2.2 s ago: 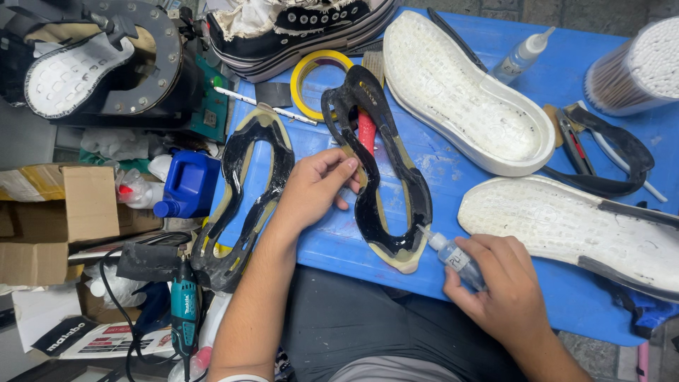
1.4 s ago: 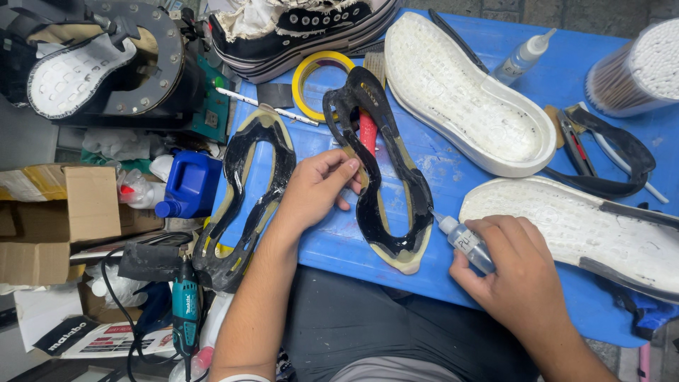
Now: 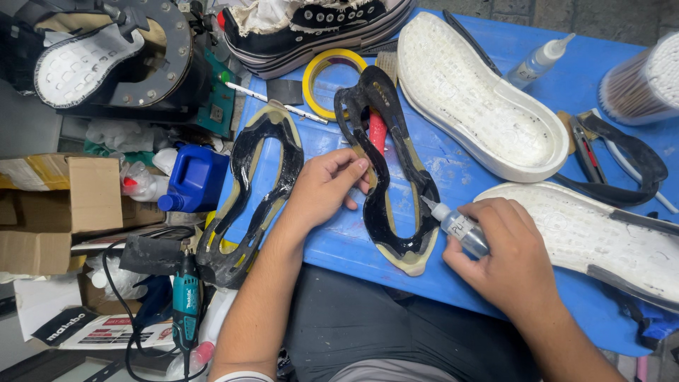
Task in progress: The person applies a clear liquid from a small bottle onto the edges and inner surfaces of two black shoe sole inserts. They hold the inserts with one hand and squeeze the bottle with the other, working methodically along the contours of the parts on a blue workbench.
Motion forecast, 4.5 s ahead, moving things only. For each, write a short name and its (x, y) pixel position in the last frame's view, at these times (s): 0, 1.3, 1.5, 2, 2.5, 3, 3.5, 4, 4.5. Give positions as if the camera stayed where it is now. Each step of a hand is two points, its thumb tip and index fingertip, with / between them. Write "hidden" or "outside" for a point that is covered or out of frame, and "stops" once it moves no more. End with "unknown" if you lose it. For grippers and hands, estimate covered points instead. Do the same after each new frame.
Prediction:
small clear bottle labeled PU: (460, 228) (461, 221) (464, 230) (468, 244) (470, 242) (473, 233) (472, 221) stops
right hand: (453, 237)/(464, 211) (455, 234)/(465, 209) (458, 240)/(467, 215) (461, 255)/(467, 228) (463, 253)/(469, 227) (468, 249)/(475, 220) (466, 237)/(477, 209) (467, 235)/(477, 207) (468, 231)/(476, 204)

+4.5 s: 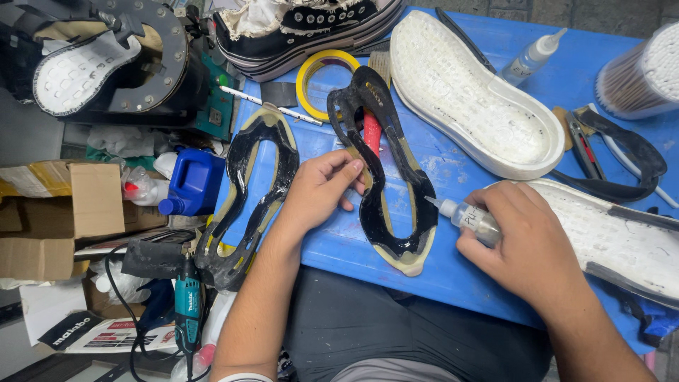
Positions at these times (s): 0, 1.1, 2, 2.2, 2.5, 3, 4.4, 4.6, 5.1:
black sole insert with tan edges: (404, 162) (392, 171) (405, 184) (403, 186) (402, 186) (393, 186) (382, 171) stops
small clear bottle labeled PU: (471, 219) (488, 213) (479, 175) stops
left hand: (359, 163)/(367, 172) (350, 182)/(354, 188) (379, 184)/(410, 158) (391, 177)/(409, 166) (390, 175)/(405, 167) (385, 189)/(405, 166) (369, 168)/(352, 144) (371, 167)/(352, 144) (375, 166)/(356, 141)
right hand: (464, 230)/(472, 203) (482, 233)/(508, 183) (470, 198)/(519, 147) (484, 238)/(507, 210) (465, 282)/(462, 254) (488, 274)/(495, 242) (468, 98)/(459, 91) (466, 102)/(457, 89) (477, 100)/(467, 86)

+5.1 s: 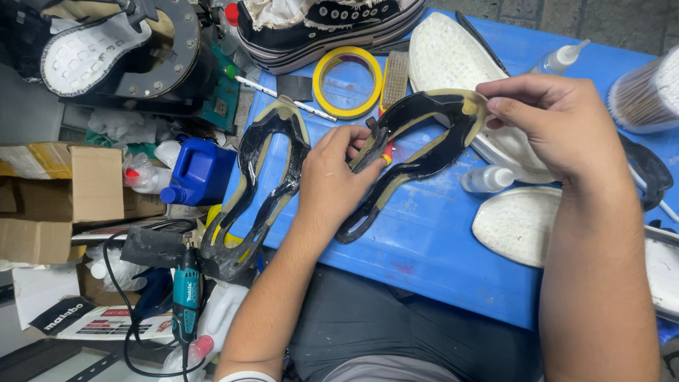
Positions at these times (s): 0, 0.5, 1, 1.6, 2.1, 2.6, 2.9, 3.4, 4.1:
black sole insert with tan edges: (393, 167) (394, 166) (395, 165) (398, 170) (394, 175) (393, 177) (392, 177) (392, 179) (378, 192)
small clear bottle labeled PU: (486, 179) (486, 179) (486, 179) (486, 179) (486, 179) (486, 179) (486, 179) (475, 188) (429, 187)
left hand: (383, 163)/(366, 136) (385, 163)/(373, 135) (385, 164)/(373, 134) (390, 171)/(378, 126) (371, 144)/(377, 138) (373, 146)/(379, 143) (372, 143)/(379, 138) (371, 148)/(378, 143) (367, 164)/(372, 159)
right hand: (492, 102)/(483, 87) (499, 102)/(490, 86) (499, 102)/(492, 81) (504, 102)/(498, 81) (500, 102)/(491, 87) (537, 142)/(536, 116) (501, 216)/(521, 164) (461, 204)/(486, 172) (414, 200)/(427, 168)

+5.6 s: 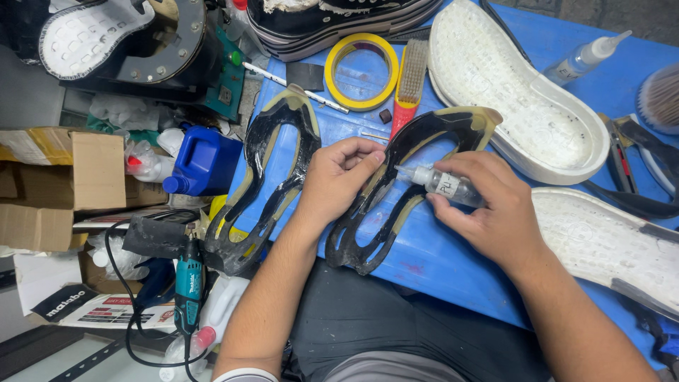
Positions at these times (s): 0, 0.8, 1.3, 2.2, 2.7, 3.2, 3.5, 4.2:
black sole insert with tan edges: (388, 187) (388, 187) (385, 185) (384, 184) (386, 184) (388, 184) (398, 165) (395, 171)
small clear bottle labeled PU: (446, 185) (436, 189) (435, 203) (426, 211) (443, 199) (418, 191) (381, 190) (379, 206)
right hand: (431, 200)/(438, 168) (423, 204)/(430, 172) (424, 217)/(431, 185) (413, 225)/(423, 192) (432, 210)/(448, 180) (412, 208)/(431, 172) (372, 210)/(387, 174) (369, 225)/(382, 192)

